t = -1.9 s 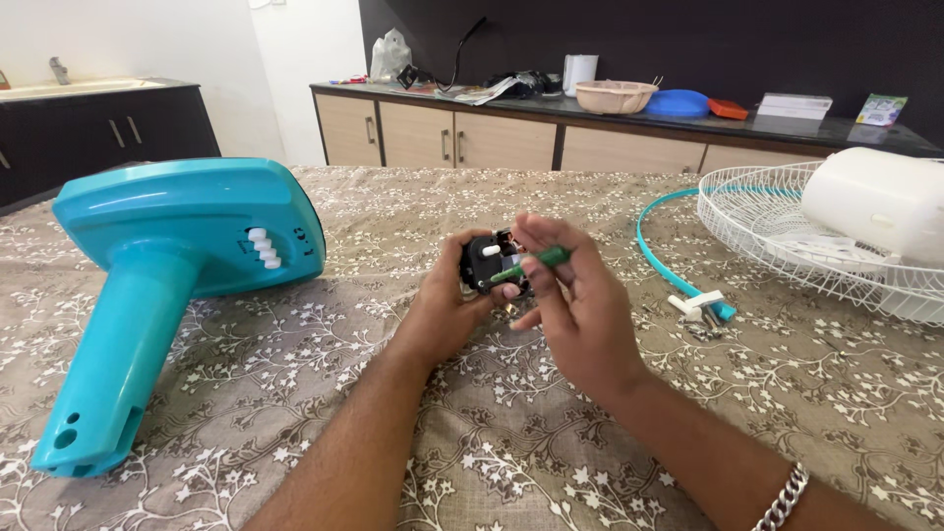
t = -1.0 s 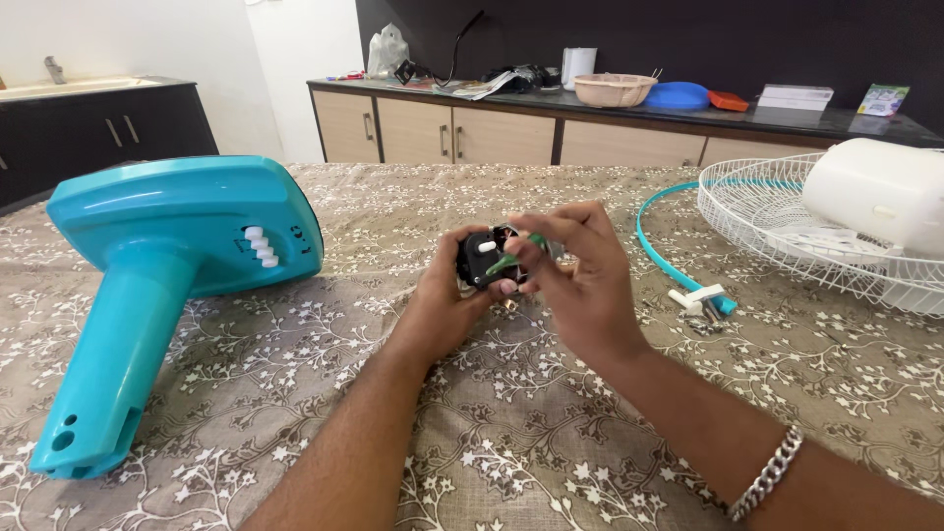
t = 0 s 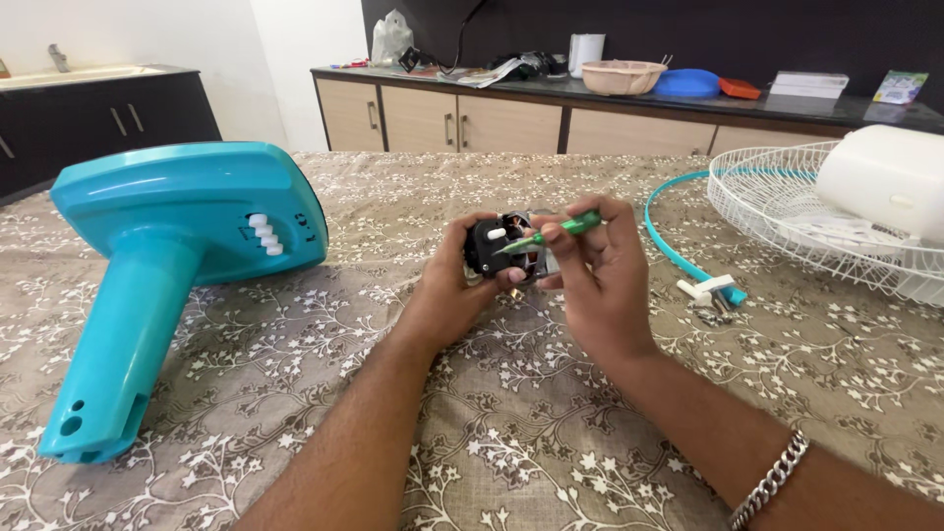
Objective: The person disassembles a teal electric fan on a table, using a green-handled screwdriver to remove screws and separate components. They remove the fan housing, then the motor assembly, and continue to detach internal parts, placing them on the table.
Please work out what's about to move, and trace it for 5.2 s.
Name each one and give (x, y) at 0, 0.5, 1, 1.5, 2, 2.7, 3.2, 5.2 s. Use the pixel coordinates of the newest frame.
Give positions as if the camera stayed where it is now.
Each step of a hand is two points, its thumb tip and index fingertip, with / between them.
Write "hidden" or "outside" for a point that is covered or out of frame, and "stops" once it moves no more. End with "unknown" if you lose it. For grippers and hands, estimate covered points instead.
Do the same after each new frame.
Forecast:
green-handled screwdriver: (543, 236) (535, 247) (529, 244) (528, 246) (527, 247) (527, 245) (518, 245) hidden
fan motor assembly: (509, 248) (508, 248) (505, 249) (502, 249) (502, 248) (500, 246) (501, 247) (531, 244)
black gearbox cover: (491, 245) (490, 245) (488, 245) (487, 246) (485, 245) (487, 245) (487, 245) (513, 245)
white plastic shaft: (496, 233) (494, 235) (493, 235) (492, 236) (490, 235) (490, 234) (492, 235) (521, 226)
left hand: (520, 280)/(489, 222) (517, 278)/(486, 226) (522, 275)/(489, 218) (516, 288)/(484, 210) (517, 282)/(486, 204) (514, 280)/(489, 205) (516, 283)/(485, 210) (539, 276)/(503, 225)
right hand: (554, 230)/(571, 210) (546, 245)/(557, 224) (533, 253)/(543, 191) (533, 258)/(540, 203) (528, 251)/(533, 208) (521, 260)/(531, 208) (531, 250)/(528, 207) outside

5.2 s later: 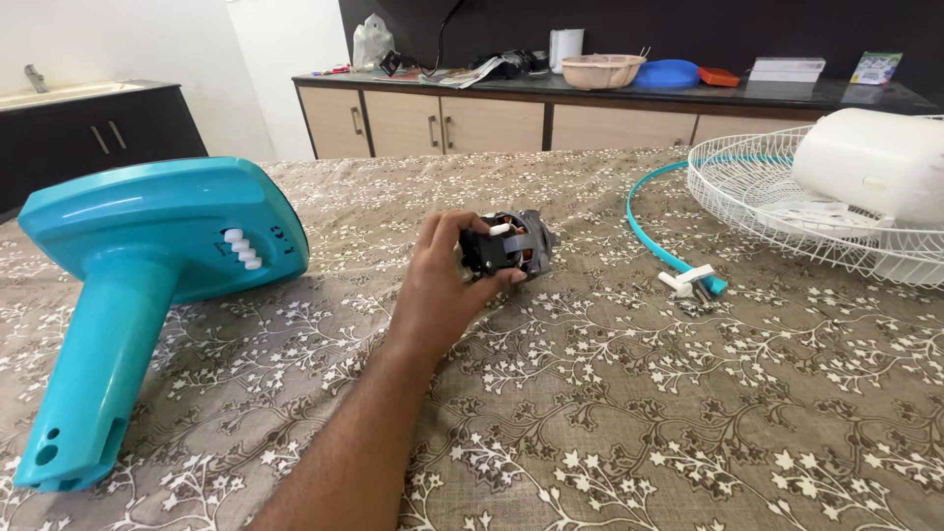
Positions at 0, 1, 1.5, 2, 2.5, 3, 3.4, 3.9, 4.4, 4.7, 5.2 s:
green-handled screwdriver: hidden (511, 251) (508, 258) (508, 265) (492, 263) (483, 264) (482, 265) (482, 264) (478, 267) (500, 274) (456, 293)
fan motor assembly: (510, 246) (485, 250) (484, 249) (484, 248) (479, 251) (482, 249) (477, 253) (479, 251) (483, 247) (483, 245) (494, 240)
black gearbox cover: (493, 248) (462, 255) (463, 255) (461, 257) (458, 258) (460, 257) (456, 257) (457, 257) (454, 257) (460, 255) (468, 243)
white plastic shaft: (500, 229) (463, 244) (464, 245) (462, 245) (459, 248) (461, 247) (459, 248) (459, 245) (458, 246) (462, 245) (474, 237)
left hand: (520, 278)/(482, 229) (499, 287)/(470, 226) (502, 285)/(473, 225) (500, 287)/(472, 227) (498, 283)/(472, 224) (498, 288)/(468, 225) (491, 286)/(467, 225) (491, 285)/(464, 226) (488, 283)/(465, 216) (488, 285)/(464, 219) (456, 258)/(460, 229)
right hand: outside (513, 246)/(524, 233) (512, 257)/(516, 242) (511, 267)/(518, 252) (493, 275)/(487, 237) (487, 265)/(479, 228) (479, 281)/(468, 247) (489, 278)/(472, 240) (484, 282)/(467, 246) (477, 284)/(470, 256) (460, 313)/(442, 280)

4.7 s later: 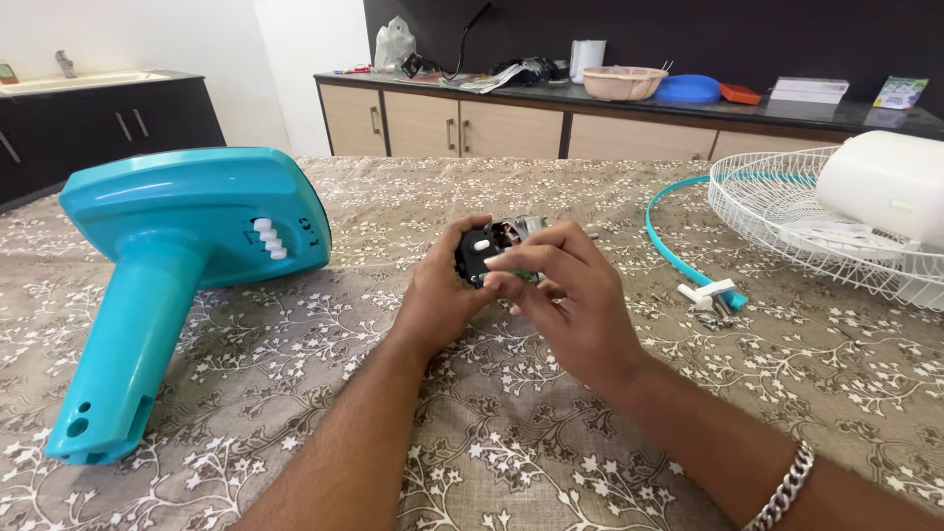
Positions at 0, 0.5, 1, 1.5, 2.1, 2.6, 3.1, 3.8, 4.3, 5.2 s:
green-handled screwdriver: (522, 274) (477, 292) (472, 323) (457, 335) (484, 267) (485, 271) (486, 269) (491, 269) (488, 267) (474, 279)
fan motor assembly: (501, 246) (513, 242) (528, 251) (528, 251) (520, 247) (515, 247) (512, 244) (509, 244) (524, 242) (524, 242)
black gearbox cover: (478, 255) (486, 243) (519, 243) (519, 243) (513, 241) (517, 243) (515, 241) stops
white plastic shaft: (481, 245) (492, 237) (533, 231) (533, 231) (525, 228) stops
left hand: (505, 286)/(484, 219) (474, 257)/(479, 229) (470, 255)/(464, 250) (481, 293)/(491, 300) (486, 276)/(494, 296) (503, 265)/(484, 293) (507, 260)/(489, 280) (506, 264)/(499, 292) (505, 260)/(495, 281) (505, 303)/(478, 296)
right hand: (499, 283)/(493, 255) (479, 311)/(464, 278) (470, 351)/(443, 338) (472, 347)/(459, 310) (506, 280)/(504, 213) (503, 273)/(509, 210) (506, 275)/(507, 211) (510, 280)/(504, 215) (528, 262)/(535, 208) (507, 255)/(518, 262)

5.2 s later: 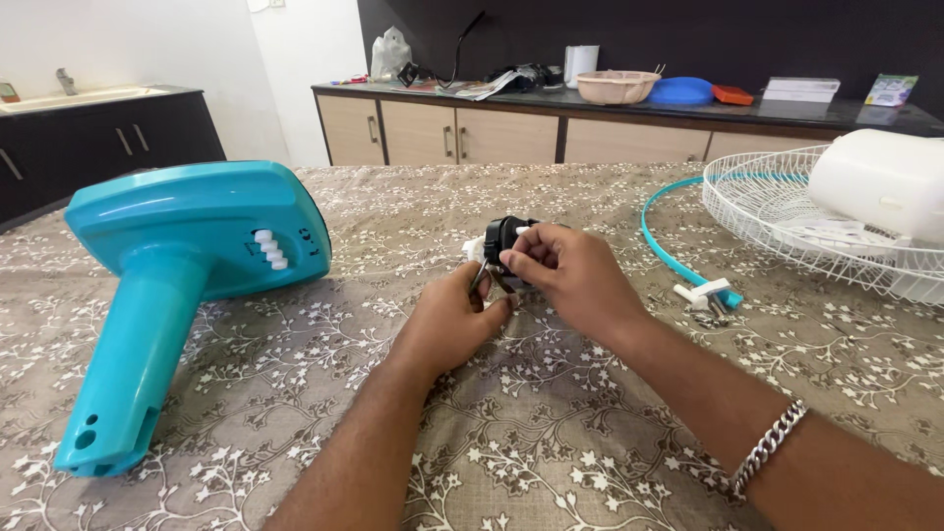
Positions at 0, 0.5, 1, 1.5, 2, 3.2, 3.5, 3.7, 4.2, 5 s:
green-handled screwdriver: (476, 283) (481, 264) (533, 335) (540, 334) (541, 337) (458, 270) stops
black gearbox cover: (509, 237) (509, 237) (509, 237) (509, 237) (509, 237) (509, 246) (508, 246) (509, 248) (598, 196) (641, 278)
left hand: (508, 306)/(480, 300) (496, 266)/(502, 282) (553, 277)/(579, 291) (562, 282)/(577, 288) (560, 284)/(574, 289) (493, 277)/(485, 231) stops
right hand: (508, 259)/(519, 265) (547, 275)/(547, 274) (652, 304)/(642, 291) (648, 295)/(652, 285) (640, 293)/(635, 286) (508, 284)/(507, 220) (513, 283)/(509, 221) (514, 282)/(509, 219) (581, 234)/(592, 195) (655, 275)/(648, 265)

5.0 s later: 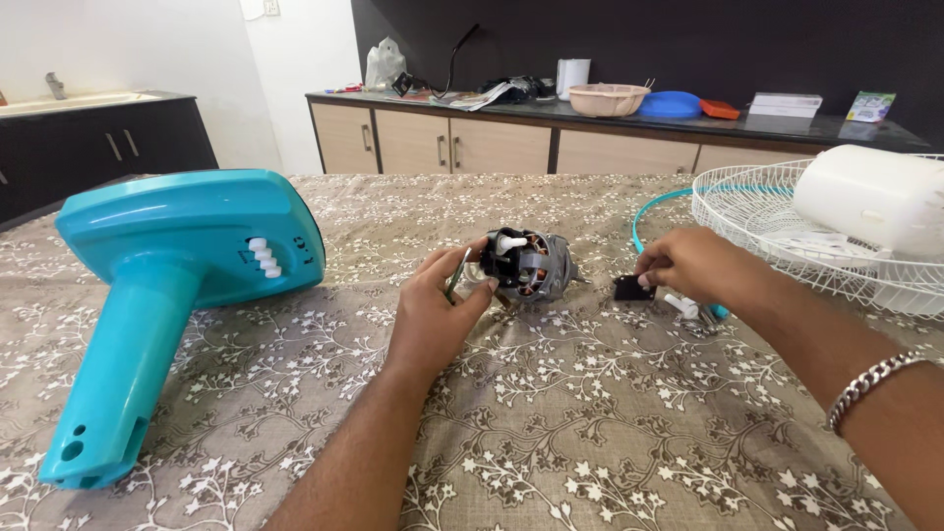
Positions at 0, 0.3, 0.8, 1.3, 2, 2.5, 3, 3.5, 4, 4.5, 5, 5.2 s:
green-handled screwdriver: (456, 276) (456, 274) (430, 235) (525, 282) (572, 263) (576, 309) (582, 311) (601, 286) (602, 283) (570, 335) (706, 254) (766, 255)
fan motor assembly: (524, 265) (526, 266) (524, 265) (529, 260) (523, 277) (531, 283) (526, 277) (505, 287) stops
white plastic shaft: (512, 242) (514, 242) (513, 242) (515, 242) (521, 266) (534, 289) (529, 287) (542, 272) (543, 270) (552, 265) (659, 228) (714, 252)
white plastic gear: hidden hidden hidden hidden hidden hidden hidden (465, 281) (467, 293) (554, 325) hidden hidden
left hand: (492, 286)/(484, 239) (493, 287)/(486, 240) (443, 239)/(459, 228) (505, 257)/(495, 236) (513, 298)/(498, 255) (533, 330)/(521, 260) (519, 312)/(493, 270) (483, 293)/(465, 251) (477, 314)/(469, 288) (540, 313)/(533, 271) (465, 246)/(453, 246) (469, 255)/(455, 250)
right hand: (648, 284)/(641, 274) (655, 270)/(646, 262) (595, 246)/(594, 247) (529, 292)/(521, 284) (549, 256)/(554, 256) (544, 295)/(548, 297) (552, 300)/(560, 310) (570, 276)/(555, 301) (575, 277)/(555, 299) (571, 279)/(549, 296) (678, 242)/(676, 247) (730, 261)/(737, 268)

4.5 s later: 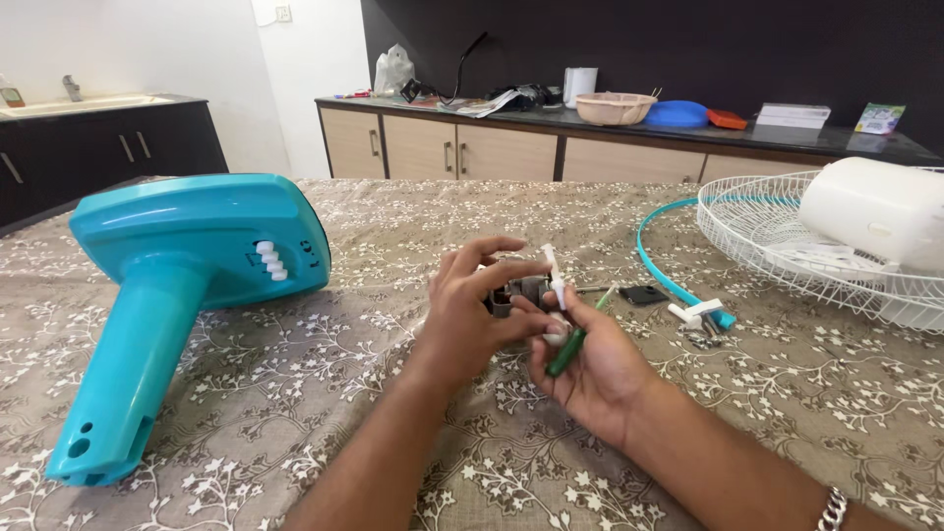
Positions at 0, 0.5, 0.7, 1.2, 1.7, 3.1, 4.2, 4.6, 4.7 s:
green-handled screwdriver: (572, 344) (708, 265) (767, 267) (765, 292) (682, 279) (576, 330) (592, 309) (610, 284) (614, 280)
fan motor assembly: (516, 292) (516, 292) (516, 292) (516, 292) (512, 297) (531, 305) (533, 290) (540, 289) (539, 284)
white plastic shaft: (555, 274) (661, 239) (716, 263) hidden hidden hidden hidden hidden hidden
white plastic gear: (556, 333) hidden hidden hidden (767, 314) stops
left hand: (542, 321)/(535, 280) (469, 255)/(457, 254) (473, 263)/(459, 258) (465, 269)/(449, 257) (500, 295)/(466, 268) (525, 353)/(508, 301) (491, 319)/(474, 274) (515, 329)/(493, 269) (503, 318)/(472, 252)
right hand: (573, 288)/(551, 305) (680, 252)/(678, 258) (731, 272)/(739, 279) (742, 290)/(755, 305) (665, 275)/(656, 268) (533, 353)/(550, 324) (568, 296)/(574, 284) (596, 276)/(589, 292) (597, 275)/(589, 288)

